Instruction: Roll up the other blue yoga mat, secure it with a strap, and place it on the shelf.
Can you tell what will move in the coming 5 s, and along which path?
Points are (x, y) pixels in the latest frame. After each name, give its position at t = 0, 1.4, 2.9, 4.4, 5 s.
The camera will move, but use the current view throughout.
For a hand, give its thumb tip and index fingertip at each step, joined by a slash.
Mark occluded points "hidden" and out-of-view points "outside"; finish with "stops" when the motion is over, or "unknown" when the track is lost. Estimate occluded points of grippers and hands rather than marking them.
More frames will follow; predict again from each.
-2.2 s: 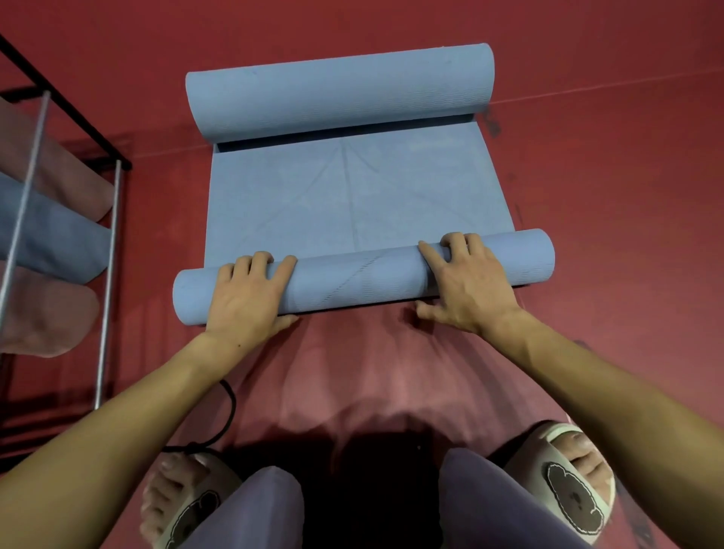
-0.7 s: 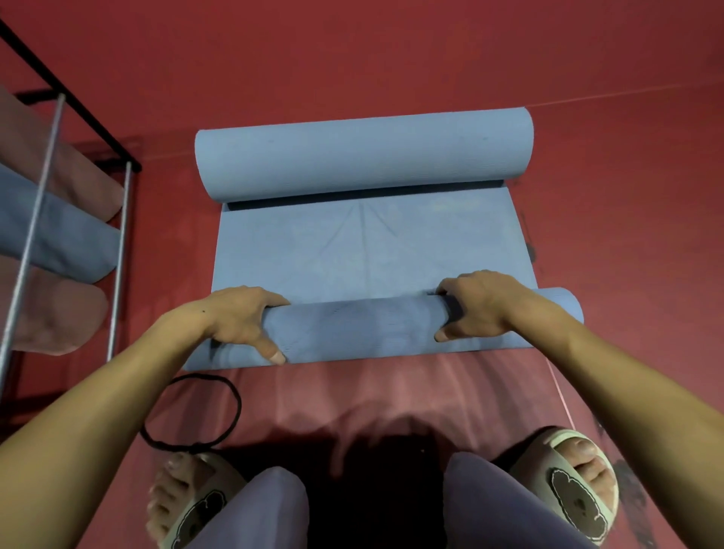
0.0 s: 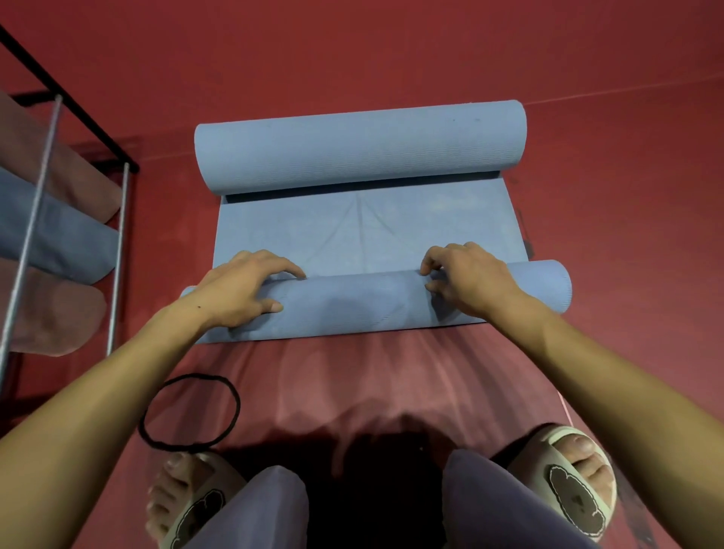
blue yoga mat: (368, 272) (367, 250) (366, 244) (370, 266) (368, 261)
left hand: (283, 306)/(304, 274) (318, 289)/(297, 255) (288, 301)/(285, 254) (288, 321)/(292, 284) (301, 326)/(295, 258)
right hand: (429, 279)/(426, 270) (408, 279)/(433, 250) (438, 289)/(449, 236) (444, 279)/(453, 251) (440, 319)/(451, 252)

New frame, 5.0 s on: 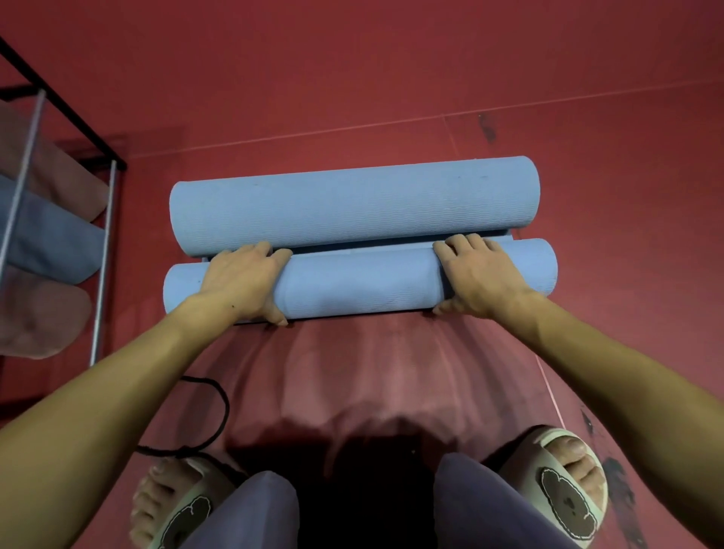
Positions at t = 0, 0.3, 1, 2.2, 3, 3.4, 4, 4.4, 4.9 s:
blue yoga mat: (360, 263) (360, 277) (359, 283) (361, 264) (358, 253) (358, 247) (363, 298) (364, 297) (358, 285)
left hand: (292, 329)/(286, 259) (290, 337)/(285, 287) (290, 343)/(294, 279) (284, 264)/(297, 249) (299, 305)/(288, 236) (290, 310)/(285, 235) (284, 364)/(298, 298) (284, 361)/(296, 278) (317, 333)/(313, 269)
right hand: (432, 321)/(444, 253) (433, 329)/(446, 279) (436, 334)/(425, 264) (432, 265)/(430, 245) (419, 294)/(434, 236) (426, 303)/(431, 230) (445, 353)/(439, 305) (448, 346)/(429, 249) (444, 319)/(419, 266)

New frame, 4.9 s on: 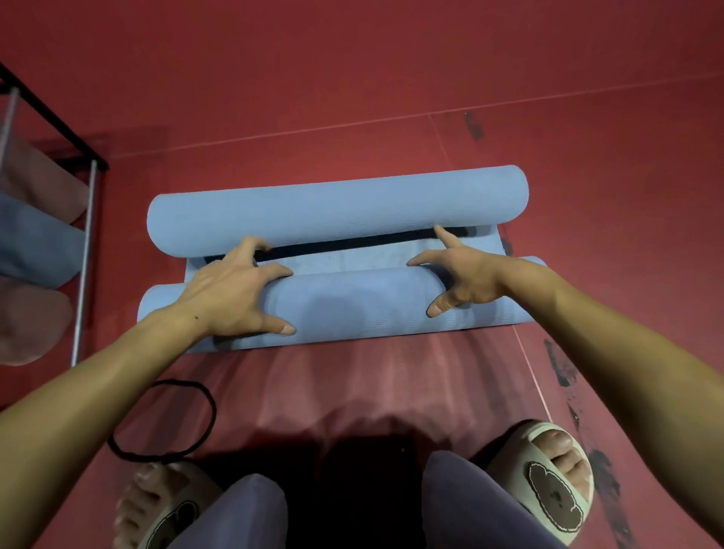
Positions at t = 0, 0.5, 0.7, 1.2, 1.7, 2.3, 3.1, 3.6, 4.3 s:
blue yoga mat: (345, 283) (345, 273) (345, 272) (343, 256) (343, 249) (343, 241) (343, 300) (342, 277) (339, 258)
left hand: (304, 332)/(299, 268) (310, 336)/(298, 261) (307, 334)/(294, 245) (304, 290)/(292, 233) (295, 262)/(286, 231) (278, 302)/(279, 225) (278, 347)/(293, 287) (271, 276)/(281, 245) (294, 275)/(266, 241)
right hand: (431, 316)/(407, 264) (428, 289)/(417, 242) (426, 286)/(418, 249) (422, 243)/(419, 232) (397, 268)/(425, 231) (421, 291)/(432, 216) (424, 332)/(433, 285) (423, 266)/(416, 241) (401, 251)/(423, 231)

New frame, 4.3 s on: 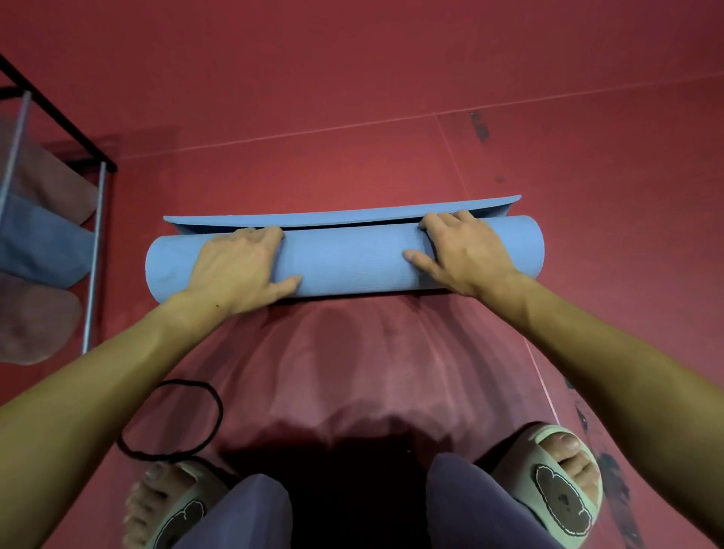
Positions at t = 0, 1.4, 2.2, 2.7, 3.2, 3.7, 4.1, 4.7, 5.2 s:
blue yoga mat: (345, 259) (344, 275) (359, 176) outside (225, 87) (169, 228) (193, 226) hidden hidden
left hand: (301, 276)/(272, 242) (367, 292)/(355, 237) (343, 240)/(336, 146) unknown
right hand: (408, 252)/(430, 232) (431, 265)/(465, 246) (534, 181)/(541, 195) outside (268, 143)/(260, 12) (211, 373)/(193, 289) (236, 359)/(215, 292) unknown

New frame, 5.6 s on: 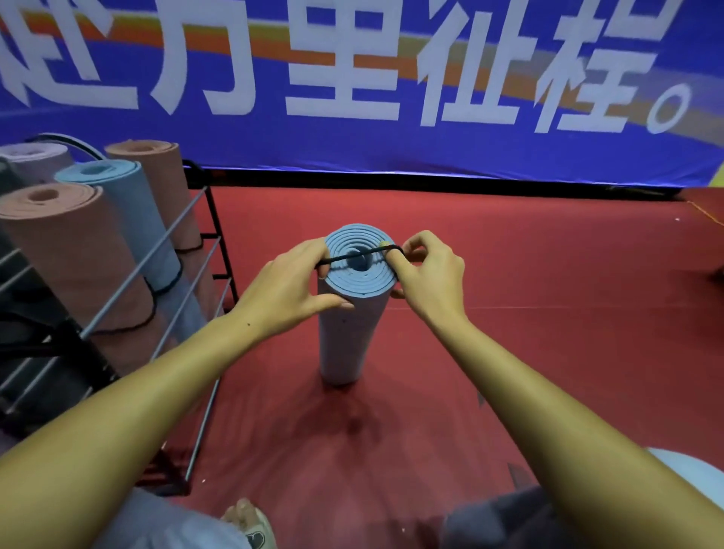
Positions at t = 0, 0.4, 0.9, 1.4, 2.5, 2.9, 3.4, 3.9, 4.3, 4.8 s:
blue yoga mat: (352, 311) (344, 306) (342, 305) (338, 325) (334, 312) (320, 259) (146, 109) outside outside outside
black elastic strap loop: (360, 254) (350, 255) (348, 248) (340, 302) (332, 340) (322, 277) (161, 131) outside outside outside
left hand: (353, 306)/(323, 274) (343, 287)/(312, 275) (339, 269)/(313, 259) (317, 303)/(319, 295) (336, 353)/(313, 309) (322, 294)/(295, 257) (185, 227)/(109, 124) outside outside (11, 272)/outside
right hand: (386, 249)/(403, 258) (382, 251)/(384, 222) (386, 246)/(385, 247) (377, 302)/(385, 308) (338, 356)/(356, 315) (320, 361)/(354, 305) (197, 311)/(245, 222) outside/(2, 91) outside outside

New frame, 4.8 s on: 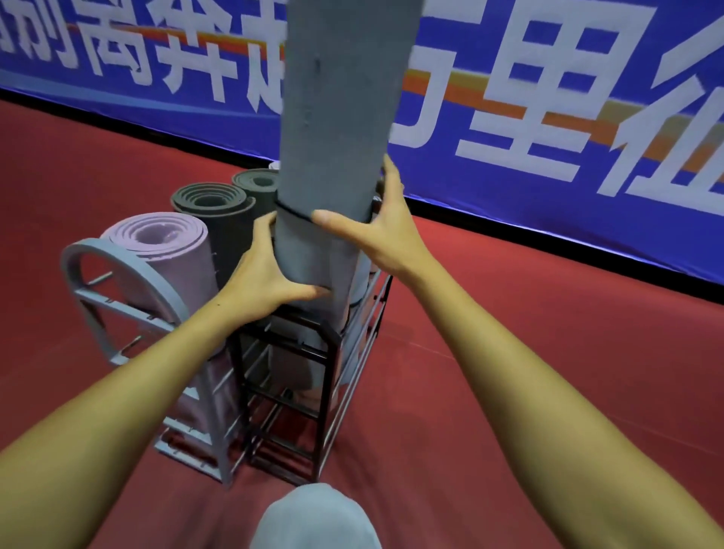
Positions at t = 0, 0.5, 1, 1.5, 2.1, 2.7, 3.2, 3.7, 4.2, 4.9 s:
blue yoga mat: (328, 204) (314, 275) (301, 340) (304, 330) (313, 332) (318, 337) (306, 325) (307, 318) stops
black elastic strap loop: (308, 217) (302, 302) (297, 379) (300, 371) hidden hidden hidden hidden hidden (289, 360)
left hand: (331, 294)/(290, 217) (316, 257)/(281, 195) (322, 294)/(302, 217) (364, 255)/(348, 222) (368, 257)/(346, 231) (375, 253)/(358, 232) (355, 245)/(343, 222) (309, 214)/(320, 212) (314, 233)/(317, 222) (165, 232)/(198, 210)
right hand: (322, 215)/(377, 152) (296, 310)/(340, 252) (313, 319)/(332, 255) (361, 224)/(360, 212) (373, 214)/(368, 199) (361, 199)/(389, 202) (359, 201)/(390, 198) (318, 220)/(332, 222) (320, 246)/(344, 221) (226, 213)/(215, 188)

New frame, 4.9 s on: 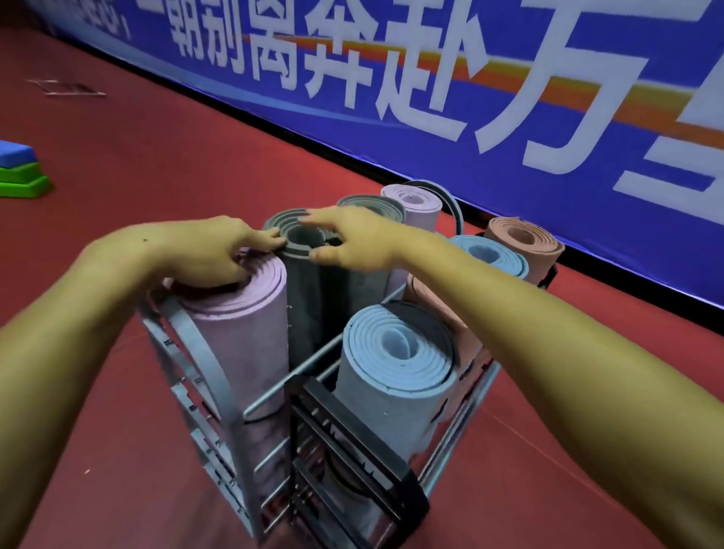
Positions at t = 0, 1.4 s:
left hand: (239, 276)/(285, 248) (306, 258)/(335, 251)
right hand: (316, 257)/(311, 221) (372, 205)/(400, 196)

